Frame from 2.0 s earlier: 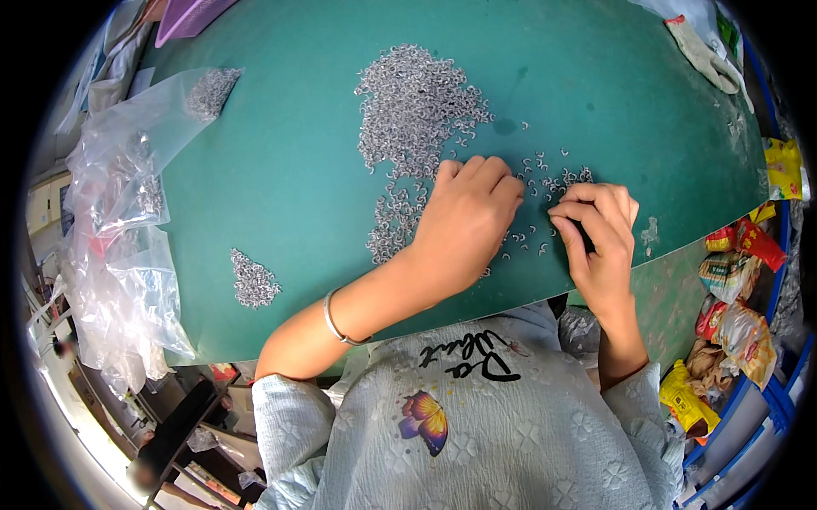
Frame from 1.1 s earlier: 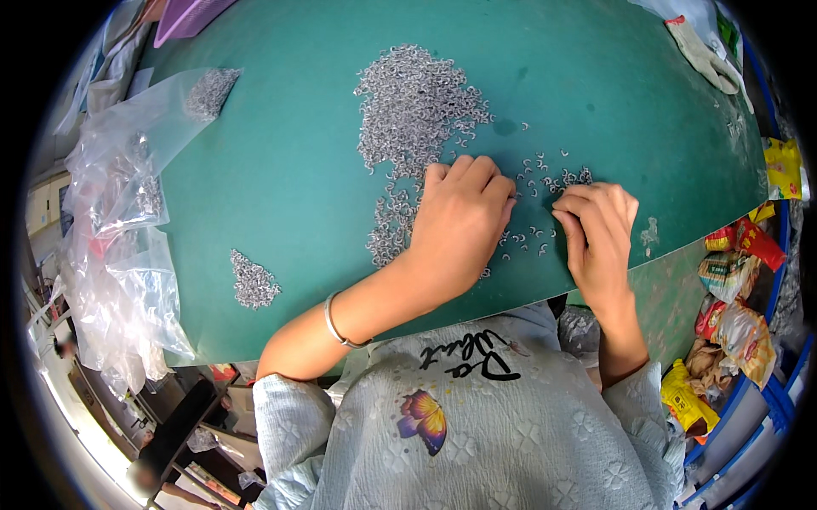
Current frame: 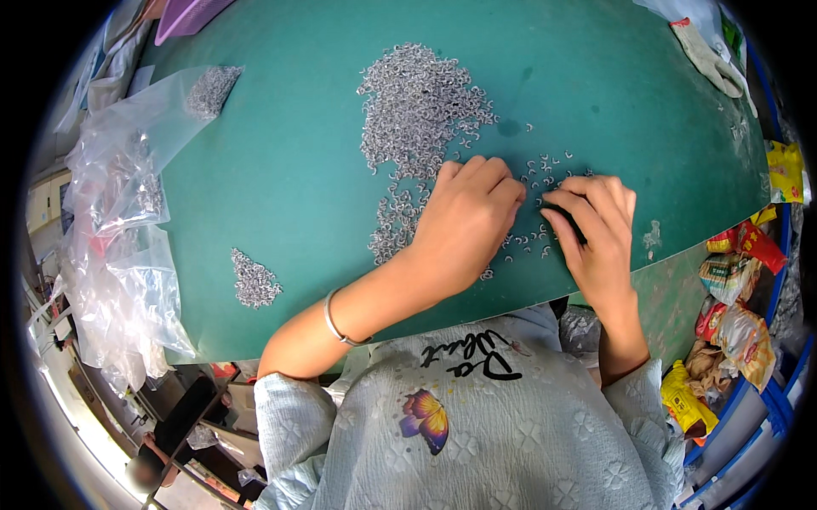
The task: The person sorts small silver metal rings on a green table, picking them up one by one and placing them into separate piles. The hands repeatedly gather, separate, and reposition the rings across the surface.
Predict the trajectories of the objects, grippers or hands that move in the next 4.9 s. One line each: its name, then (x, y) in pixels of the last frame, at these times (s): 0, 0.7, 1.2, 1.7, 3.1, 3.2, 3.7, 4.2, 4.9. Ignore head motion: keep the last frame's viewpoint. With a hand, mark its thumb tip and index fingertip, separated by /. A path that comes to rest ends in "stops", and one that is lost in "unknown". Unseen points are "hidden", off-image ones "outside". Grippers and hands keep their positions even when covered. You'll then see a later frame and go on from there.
left hand: (511, 210)/(519, 197) (495, 238)/(504, 225) (492, 238)/(498, 226) (514, 191)/(516, 180) (527, 216)/(538, 198) (525, 228)/(538, 214) (536, 215)/(542, 203) (515, 213)/(518, 203) (534, 198)/(543, 187)
right hand: (546, 213)/(552, 203) (550, 207)/(552, 195) (542, 210)/(544, 202) (540, 182)/(541, 168) (576, 207)/(581, 190) (562, 210)/(568, 193) (561, 222)/(568, 214) (565, 196)/(574, 186) (566, 208)/(571, 198)

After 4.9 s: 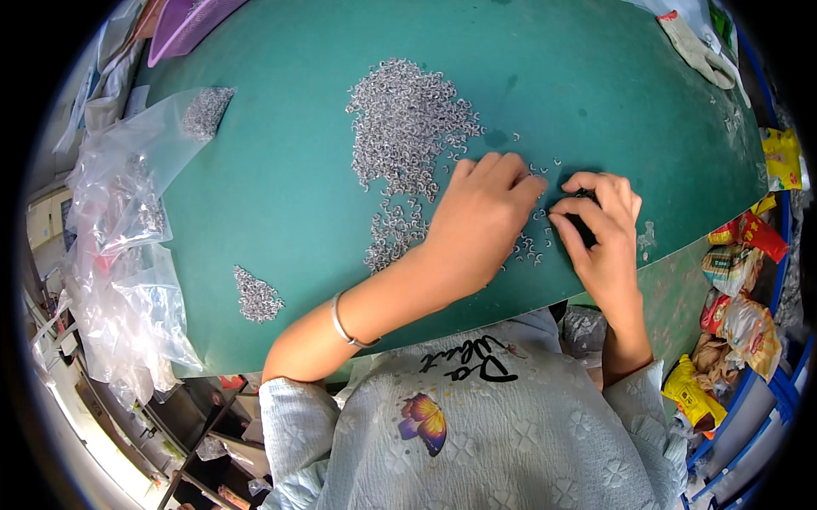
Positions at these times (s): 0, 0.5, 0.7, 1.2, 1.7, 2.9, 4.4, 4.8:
left hand: (525, 206)/(534, 195) (506, 218)/(509, 203) (503, 223)/(506, 210) (527, 225)/(532, 210) (510, 220)/(516, 209) (522, 192)/(527, 178) (512, 212)/(516, 203) (506, 210)/(514, 196)
right hand: (558, 214)/(563, 204) (541, 208)/(546, 195) (541, 203)/(545, 194) (558, 198)/(566, 192) (553, 206)/(557, 197) (559, 189)/(565, 182) (540, 183)/(542, 171) (547, 185)/(550, 175)

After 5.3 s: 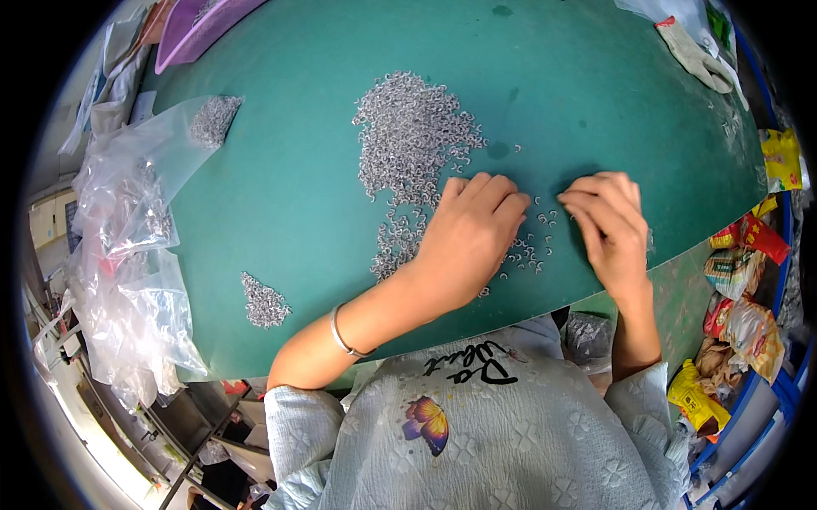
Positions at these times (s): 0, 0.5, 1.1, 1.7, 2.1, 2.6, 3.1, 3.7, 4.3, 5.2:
loose handful of silver metal rings: (526, 254) (535, 256) (547, 260) (558, 256) stops
left hand: (514, 225)/(525, 207) (531, 241)/(560, 214) (530, 246)/(549, 223) (554, 203)/(562, 188) (535, 228)/(544, 221) (554, 211)/(564, 198) (555, 203)/(560, 195) (544, 222)/(546, 216) (565, 208)/(570, 196) (554, 216)/(559, 207)
right hand: (569, 211)/(569, 197) (592, 201)/(603, 182) (582, 216)/(591, 211) (568, 240)/(576, 230) (561, 249)/(569, 239) (581, 211)/(590, 204) (577, 231)/(584, 220) (572, 238)/(577, 229) (573, 243)/(581, 234) (584, 192)/(589, 182)

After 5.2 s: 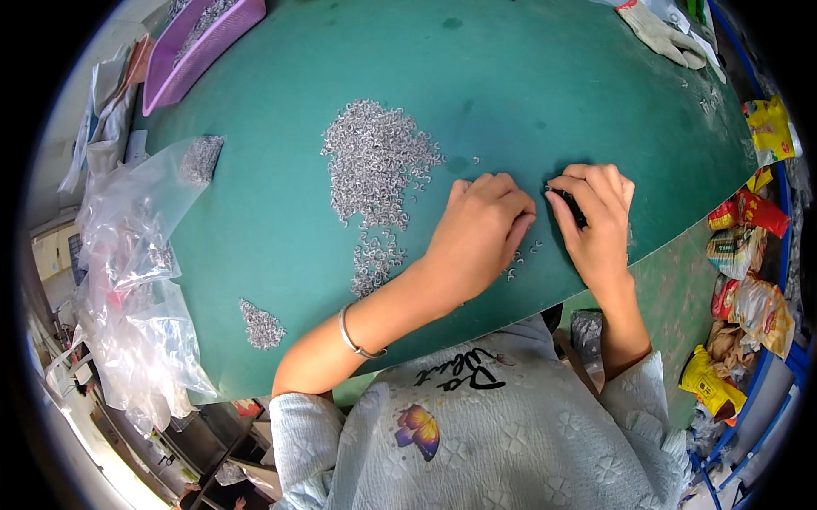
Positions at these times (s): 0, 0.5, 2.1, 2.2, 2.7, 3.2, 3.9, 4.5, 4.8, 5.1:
left hand: (524, 221)/(528, 211) (535, 201)/(541, 190) (540, 229)/(551, 211) (537, 217)/(550, 203) (518, 193)/(526, 181) (532, 216)/(545, 202) (530, 241)/(532, 231) (522, 219)/(532, 204) (523, 222)/(532, 210) (523, 230)/(534, 216)
right hand: (553, 194)/(556, 183) (553, 224)/(555, 214) (585, 214)/(594, 206) (571, 223)/(582, 211) (577, 229)/(582, 223) (565, 234)/(574, 226) (558, 239)/(564, 229) (560, 235)/(563, 224) (572, 220)/(577, 209) (571, 218)/(576, 209)

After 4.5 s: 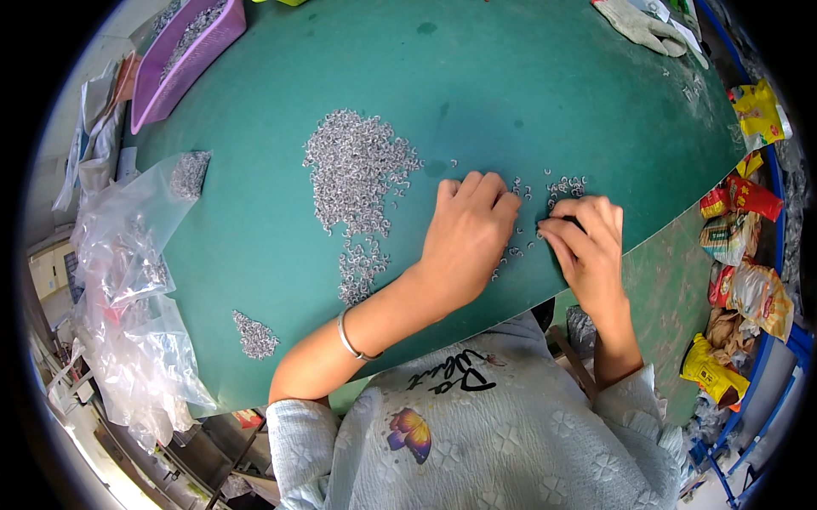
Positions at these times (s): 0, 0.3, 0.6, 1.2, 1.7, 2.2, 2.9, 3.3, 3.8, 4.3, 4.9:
left hand: (505, 218)/(514, 203) (506, 221)/(515, 208) (507, 228)/(517, 215) (504, 230)/(515, 212) (514, 211)/(523, 200) (513, 231)/(523, 219) (521, 220)/(524, 212) (521, 219)/(522, 212) (533, 196)/(540, 186) (518, 219)/(525, 210) (507, 204)/(521, 183)
right hand: (545, 232)/(547, 221) (556, 216)/(561, 204) (555, 214)/(560, 205) (561, 220)/(567, 211) (554, 230)/(560, 222) (555, 216)/(566, 208) (560, 212)/(565, 204) (555, 216)/(567, 207) (554, 197)/(562, 185) (554, 200)/(559, 191) (554, 179)/(559, 169)

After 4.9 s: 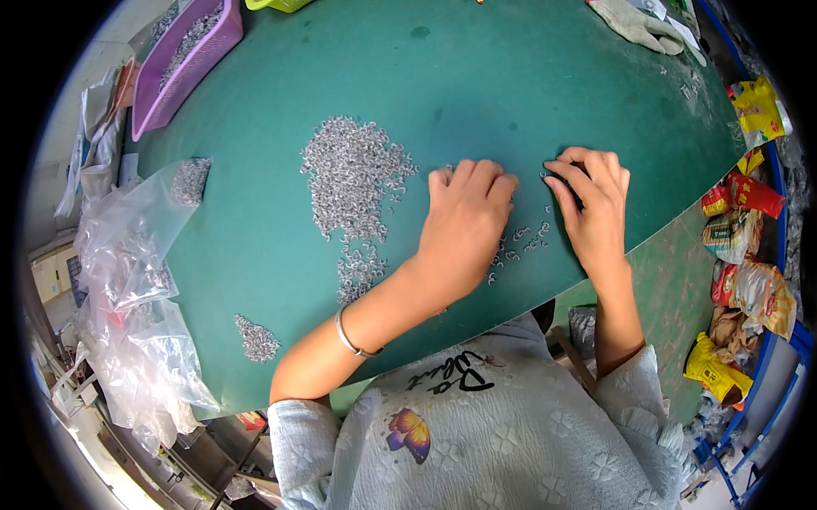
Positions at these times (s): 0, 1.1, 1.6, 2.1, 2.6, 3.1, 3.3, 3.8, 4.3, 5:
left hand: (503, 208)/(517, 187) (483, 196)/(492, 179) (479, 201)/(486, 178) (472, 201)/(478, 183) (472, 203)/(475, 188) (473, 207)/(476, 193) (470, 209)/(474, 197) (470, 226)/(473, 211) (458, 216)/(463, 202) (467, 238)/(471, 228)
right hand: (551, 182)/(555, 172) (513, 196)/(515, 183) (519, 220)/(523, 205) (510, 218)/(512, 209) (502, 197)/(503, 185) (513, 183)/(513, 172) (507, 187)/(508, 175) (523, 220)/(514, 208) (487, 213)/(487, 198) (505, 208)/(510, 200)

